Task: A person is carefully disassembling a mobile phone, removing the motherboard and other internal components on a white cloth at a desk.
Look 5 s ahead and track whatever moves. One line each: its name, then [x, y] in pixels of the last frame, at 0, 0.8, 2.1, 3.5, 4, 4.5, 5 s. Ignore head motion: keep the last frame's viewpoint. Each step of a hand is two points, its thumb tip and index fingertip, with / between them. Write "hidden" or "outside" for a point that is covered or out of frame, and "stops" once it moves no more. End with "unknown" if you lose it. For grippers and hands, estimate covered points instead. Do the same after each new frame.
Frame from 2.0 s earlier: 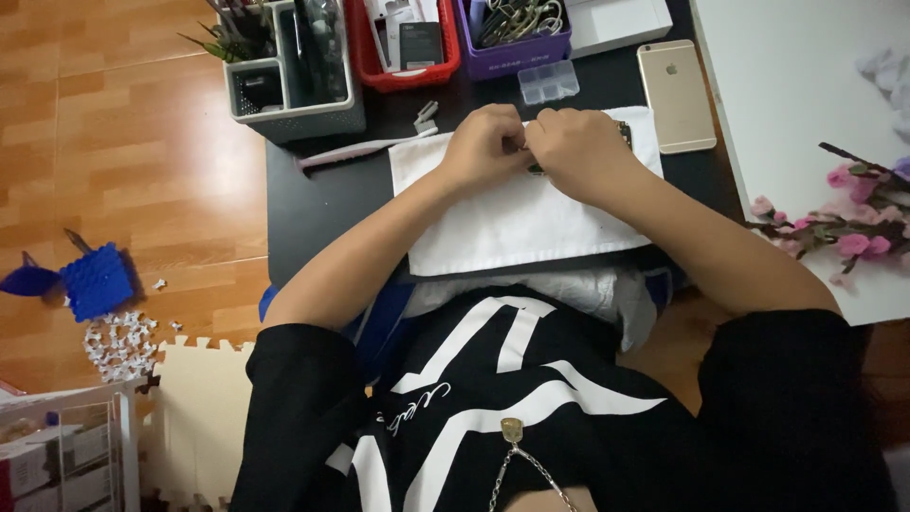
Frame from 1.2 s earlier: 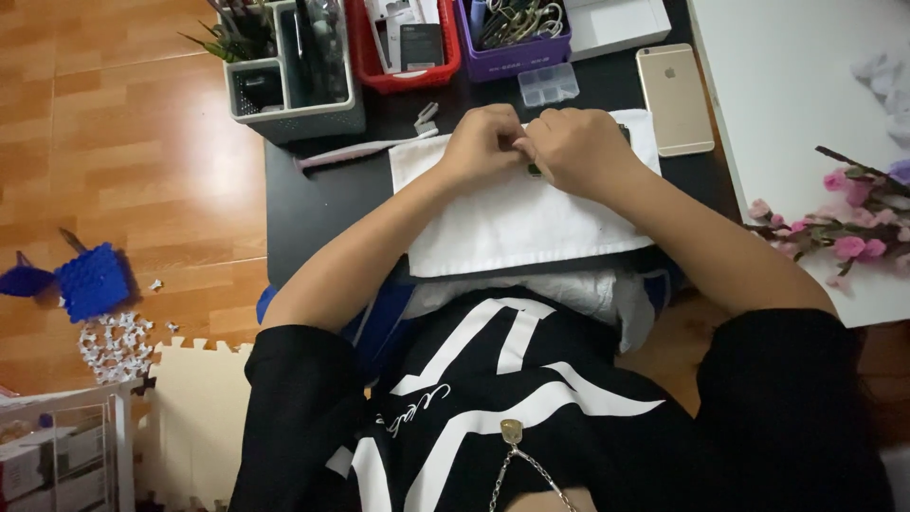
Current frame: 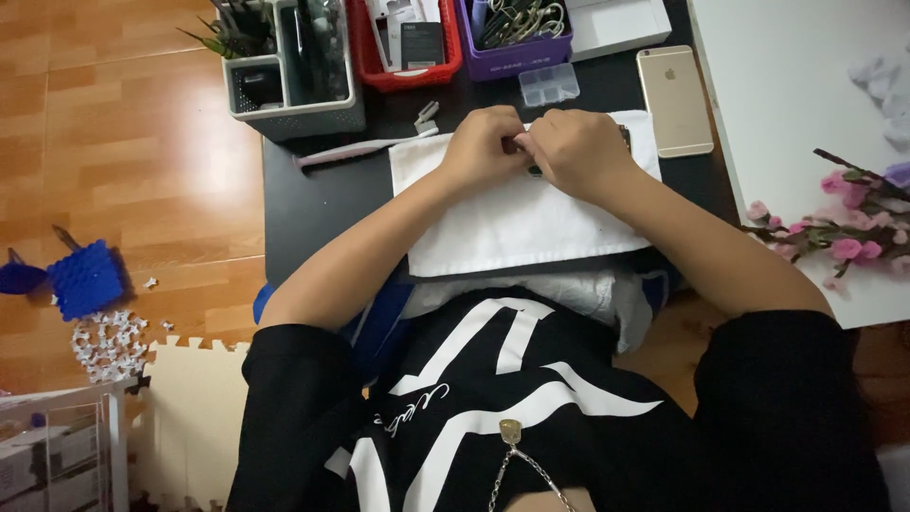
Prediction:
thin metal screwdriver bit: hidden [529, 129] [549, 123] [576, 87] [576, 81] [576, 74] [571, 79]
left hand: [529, 153]/[527, 150] [533, 148]/[530, 148] [517, 136]/[524, 134] [545, 100]/[537, 103] [545, 94]/[529, 104] [546, 103]/[553, 94] [542, 103]/[550, 101]
right hand: [527, 135]/[546, 147] [531, 136]/[555, 146] [568, 120]/[553, 122] [585, 84]/[581, 78] [585, 75]/[577, 76] [584, 74]/[586, 76] [584, 72]/[589, 72]

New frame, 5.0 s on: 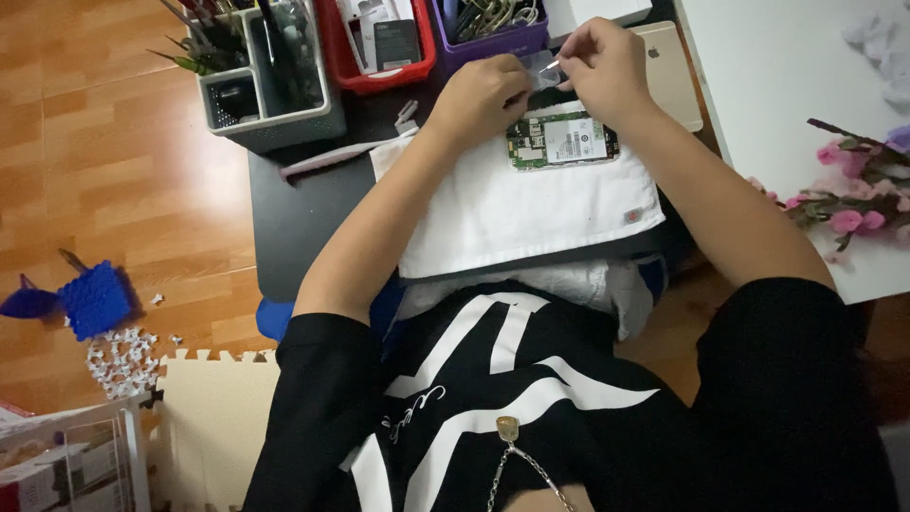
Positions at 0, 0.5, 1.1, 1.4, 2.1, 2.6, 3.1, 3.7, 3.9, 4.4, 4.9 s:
thin metal screwdriver bit: [549, 67] [549, 63] [595, 20] [580, 70] [612, 45] [590, 52] [531, 90] [433, 102] [405, 105] stops
left hand: [522, 94]/[529, 91] [533, 100]/[531, 96] [530, 97]/[532, 91] [530, 96]/[534, 93] [533, 98]/[547, 77] [530, 97]/[546, 82] [517, 75]/[527, 66] [399, 94]/[397, 85] [394, 86]/[392, 76] [416, 114]/[397, 112] [395, 97]/[405, 97]
right hand: [561, 58]/[566, 58] [560, 55]/[565, 58] [588, 22]/[595, 12] [597, 8]/outside [599, 49]/[618, 63] [601, 63]/[614, 51] [541, 67]/[542, 65] [559, 85]/[563, 82] [562, 123]/[566, 89] [567, 160]/[558, 110] [566, 159]/[556, 109]

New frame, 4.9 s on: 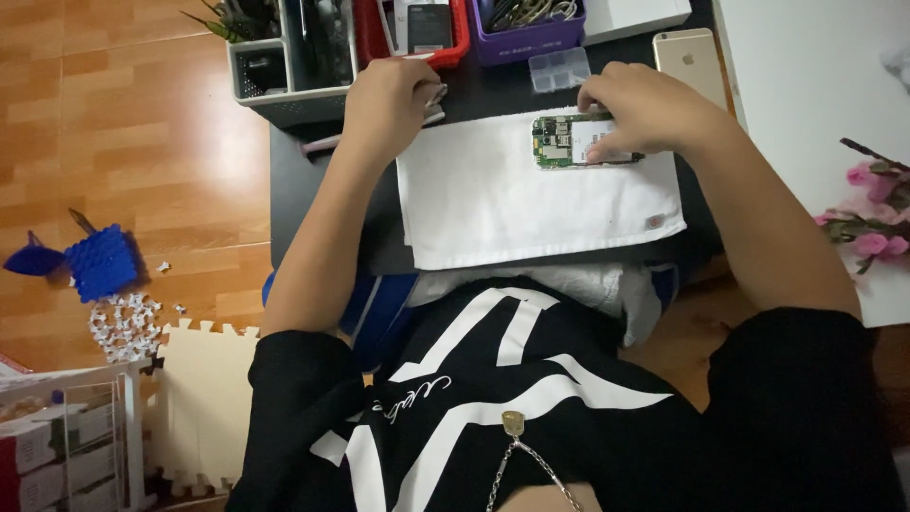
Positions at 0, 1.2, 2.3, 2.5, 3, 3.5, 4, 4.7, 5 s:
short silver screwdriver handle: [432, 108] [443, 99] [437, 93] [437, 92] [431, 83] stops
left hand: [425, 84]/[435, 85] [427, 76]/[436, 74] [414, 60]/[430, 65] [410, 56]/[427, 65] [414, 50]/[426, 50] [402, 44]/[424, 50] [412, 47]/[423, 46] [402, 38]/[420, 45] [398, 38]/[420, 44]

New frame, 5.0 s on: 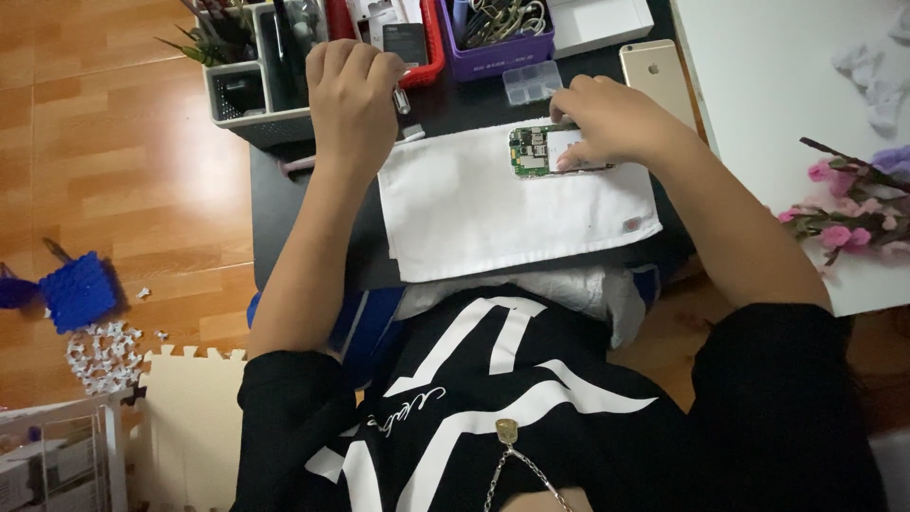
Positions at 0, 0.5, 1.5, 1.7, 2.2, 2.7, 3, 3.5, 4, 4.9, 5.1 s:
opened phone with green circuit board: [562, 149] [561, 149] [561, 150] [561, 150] [565, 153] [563, 153] [547, 171] [539, 178] stops
thin metal screwdriver bit: hidden hidden hidden hidden [377, 135] [377, 135] [390, 129] [411, 119] hidden hidden hidden
short silver screwdriver handle: [402, 101] [401, 113] hidden hidden [388, 117] [388, 117] [396, 115] [409, 113] [422, 111] [453, 107] [455, 112]
left hand: [373, 63]/[395, 68] [379, 63]/[395, 67] [395, 71]/[410, 81] [421, 99]/[437, 108] [499, 173]/[504, 147] [500, 166]/[498, 150] [401, 134]/[401, 122] [386, 143]/[398, 123] [404, 118]/[404, 119] [443, 116]/[447, 111] [443, 119]/[446, 117]
right hand: [561, 169]/[560, 123] [561, 170]/[559, 123] [562, 170]/[558, 122] [562, 170]/[561, 124] [564, 175]/[581, 128] [553, 144]/[571, 140] [540, 162]/[552, 163] [525, 135]/[538, 128] [437, 131]/[424, 104] [458, 123]/[453, 113] [455, 128]/[452, 119]

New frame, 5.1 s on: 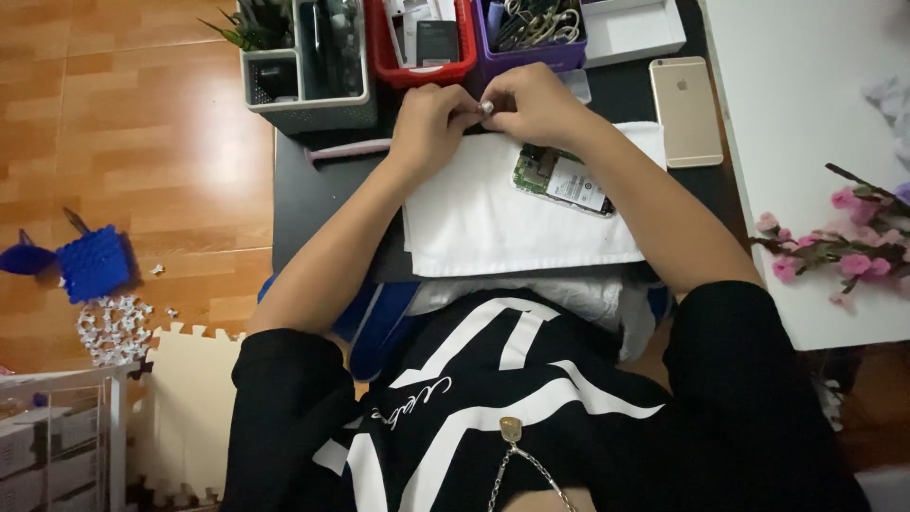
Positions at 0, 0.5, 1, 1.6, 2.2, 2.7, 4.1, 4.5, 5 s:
short silver screwdriver handle: [486, 107] [484, 103] [483, 103] [489, 83] [490, 81] [489, 82] [487, 109] [481, 112] [492, 109]
left hand: [473, 113]/[477, 111] [469, 112]/[475, 112] [470, 111]/[476, 111] [481, 101]/[479, 99] [482, 103]/[480, 104] [484, 104]/[480, 106] [436, 105]/[429, 116] [431, 109]/[430, 115] [436, 100]/[435, 114]
right hand: [485, 123]/[482, 114] [489, 114]/[492, 113] [493, 114]/[490, 112] [484, 100]/[490, 98] [487, 96]/[486, 96] [486, 98]/[489, 98] [494, 117]/[502, 111] [490, 115]/[490, 108] [503, 78]/[506, 74]

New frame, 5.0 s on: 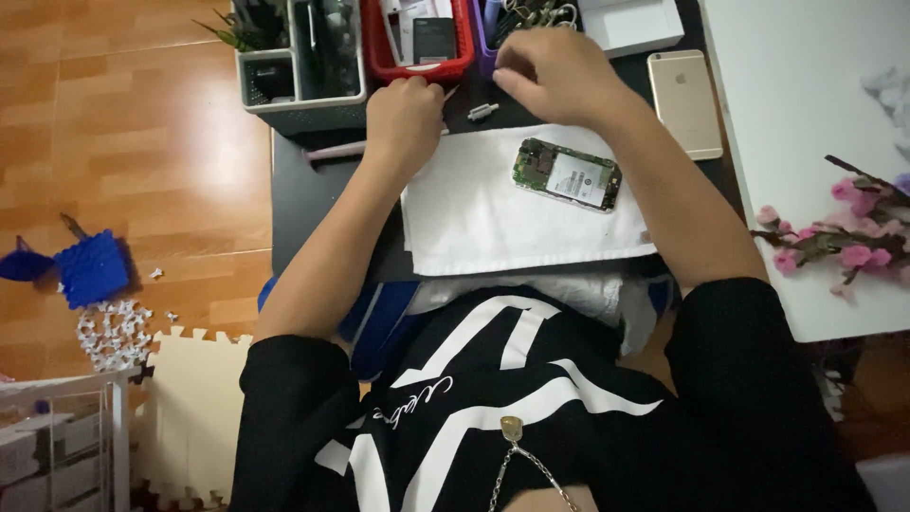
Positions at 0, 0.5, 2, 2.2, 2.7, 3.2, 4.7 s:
opened phone with green circuit board: [567, 175] [565, 172] [561, 175] [560, 172] [551, 171] [547, 173] [536, 168]
left hand: [431, 100]/[431, 113] [525, 193]/[529, 145] [523, 196]/[531, 132] [523, 192]/[531, 134] [518, 148]/[519, 126] [509, 142]/[511, 133] [500, 132]/[511, 126]
right hand: [499, 77]/[502, 72] [553, 210]/[569, 147] [577, 164]/[578, 157] [578, 161]/[580, 156] [571, 147]/[569, 151] [589, 141]/[583, 148] [567, 150]/[563, 151]

